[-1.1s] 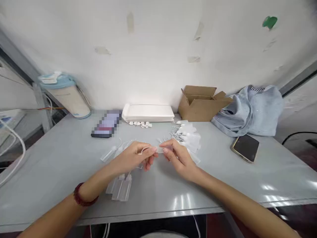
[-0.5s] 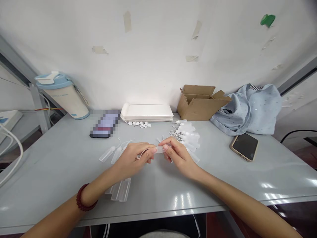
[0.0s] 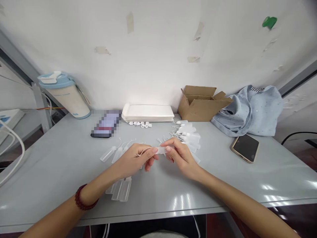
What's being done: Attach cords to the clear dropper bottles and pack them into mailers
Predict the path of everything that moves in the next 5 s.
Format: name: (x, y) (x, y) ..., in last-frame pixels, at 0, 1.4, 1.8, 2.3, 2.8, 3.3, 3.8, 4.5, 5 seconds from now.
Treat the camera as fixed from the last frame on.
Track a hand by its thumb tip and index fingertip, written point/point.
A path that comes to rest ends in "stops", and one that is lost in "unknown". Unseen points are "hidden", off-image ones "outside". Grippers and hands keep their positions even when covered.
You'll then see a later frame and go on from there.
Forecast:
clear dropper bottle with cord: (161, 150) (162, 151) (160, 153) (167, 140) (170, 138) hidden hidden hidden hidden
clear dropper bottle with cord: (126, 189) (126, 189) (126, 189) (126, 189) (126, 189) (126, 189) (126, 189) (130, 187) (151, 164)
small white bottle cap: hidden hidden hidden hidden hidden (133, 126) (140, 132) (146, 138) (148, 140)
left hand: (158, 148)/(153, 166) (160, 153)/(157, 165) (160, 158)/(150, 167) (134, 130)/(138, 127) (129, 123)/(131, 122) (134, 127)/(131, 130) (141, 133)/(135, 138) (148, 139)/(142, 143) (150, 140)/(147, 144)
right hand: (167, 148)/(162, 149) (167, 143)/(161, 149) (165, 145)/(161, 151) (167, 139)/(167, 140) (170, 143)/(171, 144) (174, 143)/(176, 146) (135, 208)/(125, 190) (127, 218)/(129, 191) (146, 178)/(150, 174)

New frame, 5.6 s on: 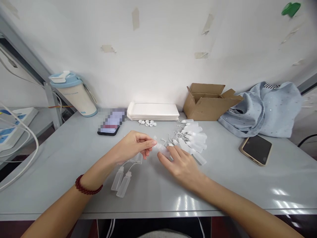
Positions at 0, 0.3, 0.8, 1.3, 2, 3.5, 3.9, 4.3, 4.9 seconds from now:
left hand: (157, 142)/(151, 152) (158, 144)/(152, 153) (159, 146)/(159, 142) (160, 142)/(160, 143) (162, 144)/(158, 155) (162, 145)/(160, 153) (163, 144)/(163, 150) (163, 143)/(159, 158) (163, 147)/(160, 156)
right hand: (170, 154)/(162, 155) (170, 152)/(167, 156) (174, 149)/(169, 154) (169, 149)/(166, 144) (167, 152)/(163, 146) (167, 149)/(164, 148) (168, 144)/(164, 148) (170, 147)/(165, 145) (170, 144)/(166, 151)

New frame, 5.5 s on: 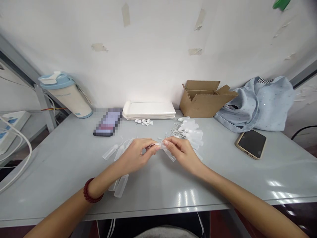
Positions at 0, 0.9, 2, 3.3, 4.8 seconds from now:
clear dropper bottle with cord: (121, 186) (121, 186) (121, 186) (156, 147) (162, 148)
small white bottle cap: hidden hidden (142, 131) (151, 141) (156, 147)
left hand: (159, 146)/(157, 155) (149, 125)/(150, 126) (144, 132)/(141, 132) (152, 141)/(152, 147) (157, 148)/(157, 150)
right hand: (165, 142)/(163, 150) (177, 141)/(175, 144) (143, 161)/(141, 157) (159, 150)/(163, 152) (161, 139)/(167, 149)

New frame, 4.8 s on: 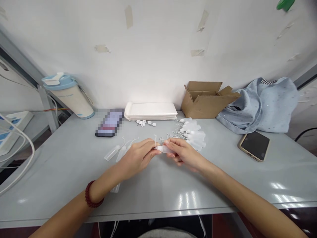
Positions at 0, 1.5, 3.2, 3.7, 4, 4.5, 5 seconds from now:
left hand: (159, 150)/(159, 152) (161, 147)/(153, 162) unknown
right hand: (164, 140)/(169, 151) (164, 153)/(163, 151) outside unknown

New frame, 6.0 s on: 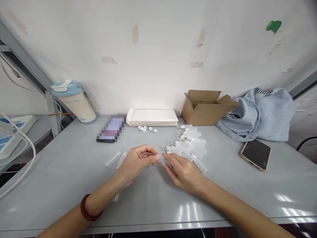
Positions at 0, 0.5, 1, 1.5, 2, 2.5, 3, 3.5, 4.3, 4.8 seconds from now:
clear dropper bottle with cord: (164, 161) (162, 161) (167, 152) (172, 147) (168, 149) (164, 155) (165, 154) (167, 158) (166, 157) (171, 156)
small white bottle cap: hidden hidden hidden hidden (160, 150) (160, 155) (161, 154) (161, 159) (162, 158) (163, 157)
left hand: (160, 156)/(157, 156) (162, 161)/(160, 158) (150, 146)/(149, 146) (156, 133)/(155, 138) (162, 151)/(161, 153) (163, 155)/(160, 164) (164, 155)/(164, 159) (164, 152)/(158, 170) (165, 153)/(162, 168) (164, 160)/(165, 160)
right hand: (167, 165)/(162, 158) (165, 167)/(157, 156) (169, 156)/(163, 148) (173, 149)/(167, 142) (177, 150)/(167, 146) (177, 157)/(163, 156) (176, 157)/(164, 154) (178, 161)/(164, 161) (177, 158)/(163, 158) (171, 158)/(168, 155)

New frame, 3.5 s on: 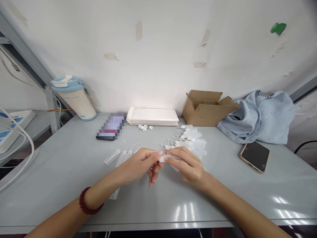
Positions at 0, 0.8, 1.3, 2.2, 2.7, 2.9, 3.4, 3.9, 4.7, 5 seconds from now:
clear dropper bottle with cord: (168, 157) (167, 156) (171, 156) (174, 168) (171, 163) (172, 164) (172, 169) (188, 139) hidden hidden
left hand: (165, 151)/(158, 169) (165, 152)/(162, 167) (165, 159)/(165, 159) (170, 170)/(160, 180) (167, 158)/(162, 178) (165, 157)/(159, 176) (169, 168)/(161, 175) (145, 132)/(147, 132) (143, 135)/(143, 135) (147, 140)/(145, 138)
right hand: (178, 161)/(164, 160) (177, 158)/(164, 157) (171, 158)/(168, 154) (172, 151)/(172, 164) (173, 162)/(172, 163) (169, 166)/(169, 164) (169, 152)/(172, 167) (184, 137)/(185, 139) (168, 162)/(164, 165) (141, 192)/(138, 184)

